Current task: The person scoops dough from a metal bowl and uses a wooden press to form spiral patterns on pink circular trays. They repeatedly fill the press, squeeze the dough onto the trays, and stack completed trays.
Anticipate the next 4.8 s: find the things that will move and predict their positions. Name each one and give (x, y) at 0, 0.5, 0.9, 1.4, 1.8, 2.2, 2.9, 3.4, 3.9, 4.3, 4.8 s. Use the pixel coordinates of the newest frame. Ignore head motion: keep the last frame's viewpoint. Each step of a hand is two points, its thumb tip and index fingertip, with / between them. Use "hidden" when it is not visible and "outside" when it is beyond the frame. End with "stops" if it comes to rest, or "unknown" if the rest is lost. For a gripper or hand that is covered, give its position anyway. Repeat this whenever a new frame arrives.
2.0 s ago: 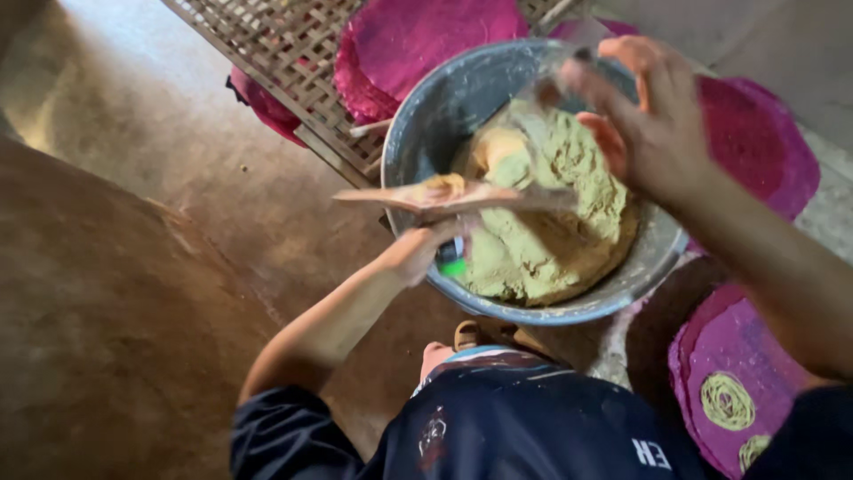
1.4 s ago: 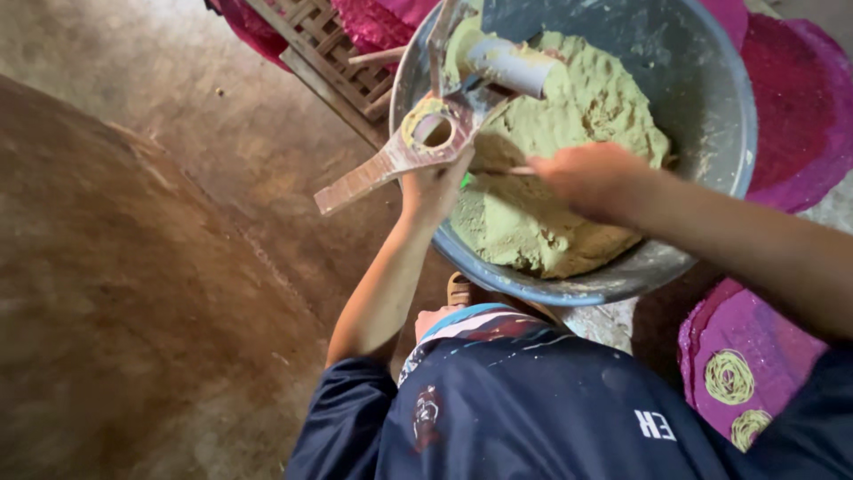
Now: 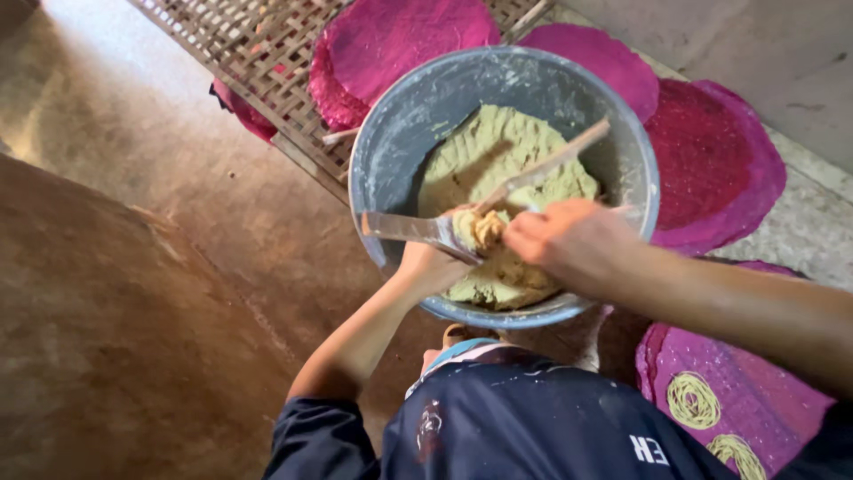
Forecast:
wooden dough press: (473, 224) (469, 222) (469, 221) (447, 201) (444, 201) (463, 204) (425, 164) (378, 110) (653, 310) (754, 434) outside
thin flat spatula: (546, 224) (535, 232) (542, 237) (578, 197) (553, 203) (533, 217) (506, 186) (503, 220) (442, 236) stops
round pink tray with black rim: (746, 373) (746, 373) (746, 373) (746, 373) (746, 373) (746, 373) (746, 373) (746, 373) (746, 373) (746, 373) (783, 391)
left hand: (484, 244)/(479, 197) (474, 246)/(473, 195) (473, 245)/(471, 190) (470, 223)/(457, 176) (458, 219)/(450, 173) (475, 230)/(477, 176) (444, 182)/(424, 152) (410, 145)/(385, 120) (602, 345)/(625, 294) (746, 474)/(772, 449) (756, 335)/(761, 272)
right hand: (542, 237)/(529, 227) (547, 240)/(547, 237) (527, 247)/(531, 240) (602, 215)/(576, 204) (556, 217)/(553, 211) (515, 227)/(516, 220) (524, 224)/(510, 192) (525, 247)/(504, 215) (793, 317)/(801, 227) outside outside

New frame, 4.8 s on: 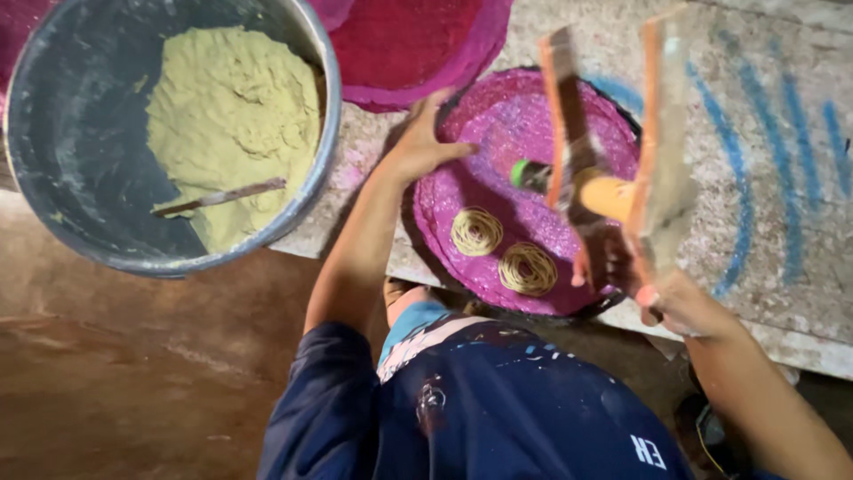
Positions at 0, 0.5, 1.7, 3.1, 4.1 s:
wooden dough press: (613, 193) (603, 189) (505, 210) (529, 177) (484, 149)
round pink tray with black rim: (533, 193) (553, 192) (533, 198) stops
left hand: (473, 160)/(458, 100) (453, 208)/(419, 181) (390, 121)/(416, 120) (463, 197)/(476, 168) (379, 63)/(403, 71)
right hand: (648, 294)/(594, 230) (666, 266)/(594, 232) (570, 251)/(562, 294) (577, 213)/(564, 240) (535, 165)/(539, 208)

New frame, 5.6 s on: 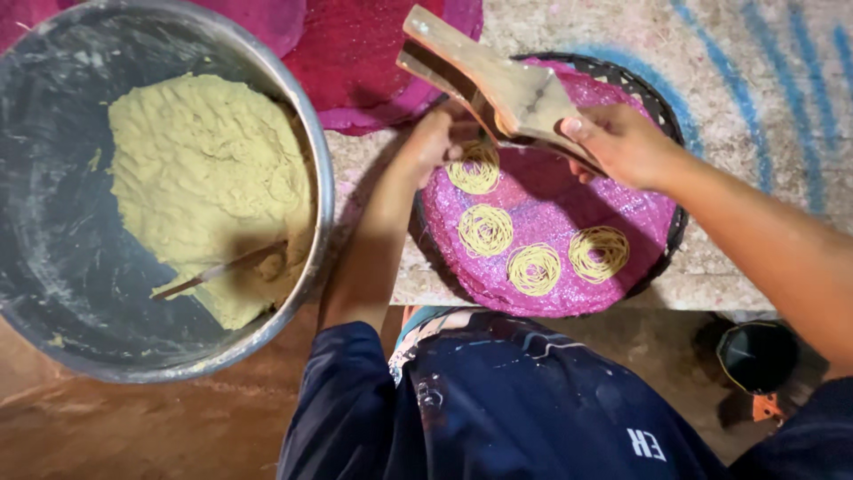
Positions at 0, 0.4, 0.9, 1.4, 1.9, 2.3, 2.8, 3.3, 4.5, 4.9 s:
wooden dough press: (517, 104) (563, 82) (682, 140) (707, 182) (687, 183) (556, 161) (520, 127) (511, 106) (555, 68) (501, 401)
round pink tray with black rim: (549, 187) (549, 187) (555, 191) (568, 192) (546, 180) stops
left hand: (454, 108)/(475, 100) (435, 173)/(447, 138) (432, 147)/(427, 116) (460, 241)/(459, 208) (492, 240)/(508, 199) (419, 72)/(471, 85) (392, 50)/(426, 68) (384, 27)/(423, 44) (452, 148)/(450, 101) (469, 389)/(485, 339)
right hand: (569, 123)/(567, 150) (611, 120)/(587, 149) (746, 204)/(637, 190) (766, 255)/(663, 226) (746, 247)/(654, 231) (604, 176)/(598, 226) (561, 140)/(567, 170) (561, 123)/(567, 152) (593, 115)/(586, 103) (573, 398)/(527, 279)

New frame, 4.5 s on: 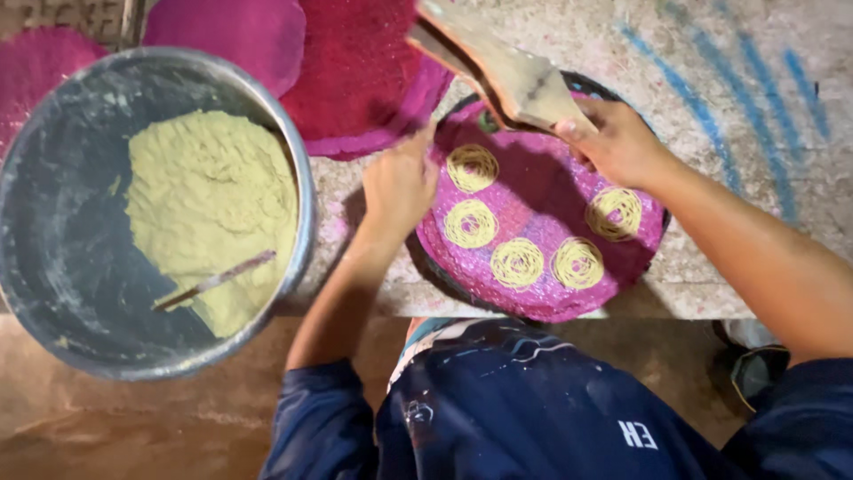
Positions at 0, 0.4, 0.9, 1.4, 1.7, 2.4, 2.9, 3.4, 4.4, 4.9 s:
wooden dough press: (520, 91) (464, 377) (248, 418) (28, 311) outside outside (33, 305) (56, 294) (46, 288) outside
thin flat spatula: (215, 280) (215, 280) (215, 280) (215, 280) (188, 289) (213, 277) (156, 204) (150, 233) (163, 217) (177, 247)
left hand: (435, 166)/(432, 124) (440, 374)/(456, 327) (206, 430)/(205, 393) (89, 330)/(109, 320) (27, 314)/outside (6, 308)/outside (62, 299)/outside (86, 295)/(48, 279) (54, 301)/(36, 264) (20, 291)/outside
right hand: (555, 129)/(552, 120) (519, 364)/(472, 256) (300, 399)/(327, 374) (49, 215)/(1, 204) (169, 297)/(159, 282) (191, 296)/(191, 291) (91, 221)/(94, 209) (21, 307)/(22, 302) outside (112, 294)/(59, 280)

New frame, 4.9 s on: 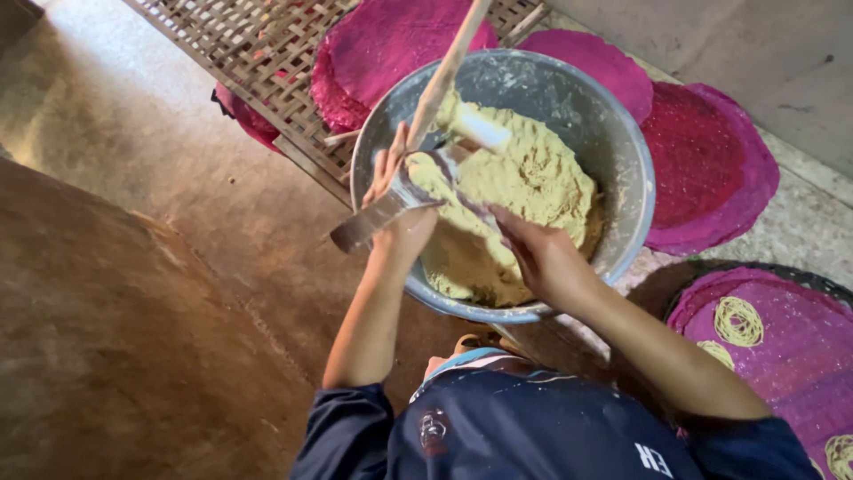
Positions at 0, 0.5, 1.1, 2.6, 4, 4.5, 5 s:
wooden dough press: (424, 167) (403, 136) (732, 336) outside outside outside outside
thin flat spatula: (480, 213) (470, 222) (453, 245) stops
left hand: (434, 186)/(424, 150) (411, 159)/(360, 107) (659, 373)/(686, 326) outside outside (814, 440)/(831, 390) (753, 302)/(766, 285)
right hand: (508, 239)/(491, 204) (504, 245)/(484, 218) outside/(851, 245) outside outside outside outside

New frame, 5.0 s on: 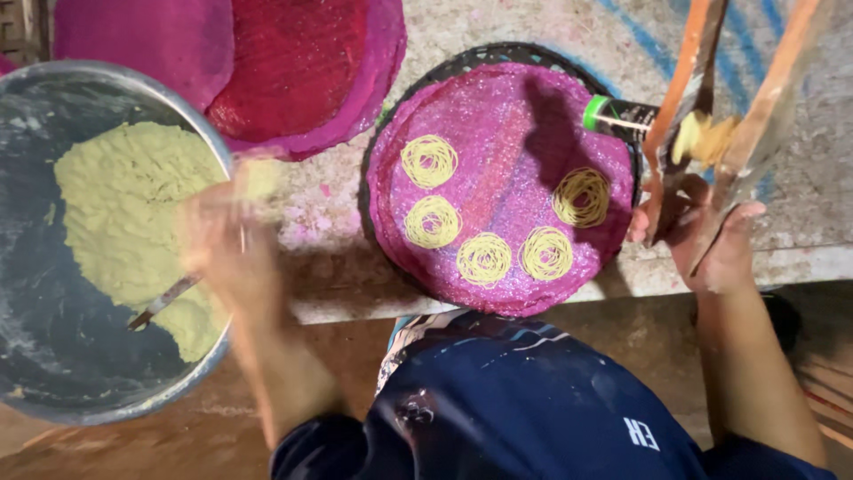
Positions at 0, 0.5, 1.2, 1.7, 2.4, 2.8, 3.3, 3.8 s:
wooden dough press: (704, 137) (553, 181) (518, 147) (523, 148) (539, 121) (572, 104) (564, 103) (560, 106)
left hand: (267, 207)/(266, 180) (396, 87)/(465, 59) (388, 74)/(412, 80) (388, 70)/(415, 72) (486, 124)/(510, 124) (492, 167)/(480, 118) (437, 18)/(474, 39) (433, 16)/(468, 37)
right hand: (765, 210)/(655, 194) (617, 188)/(595, 241) (573, 153)/(592, 202) (579, 153)/(601, 210) (597, 136)/(604, 173) (634, 127)/(627, 183) (618, 111)/(634, 167) (618, 110)/(636, 170)

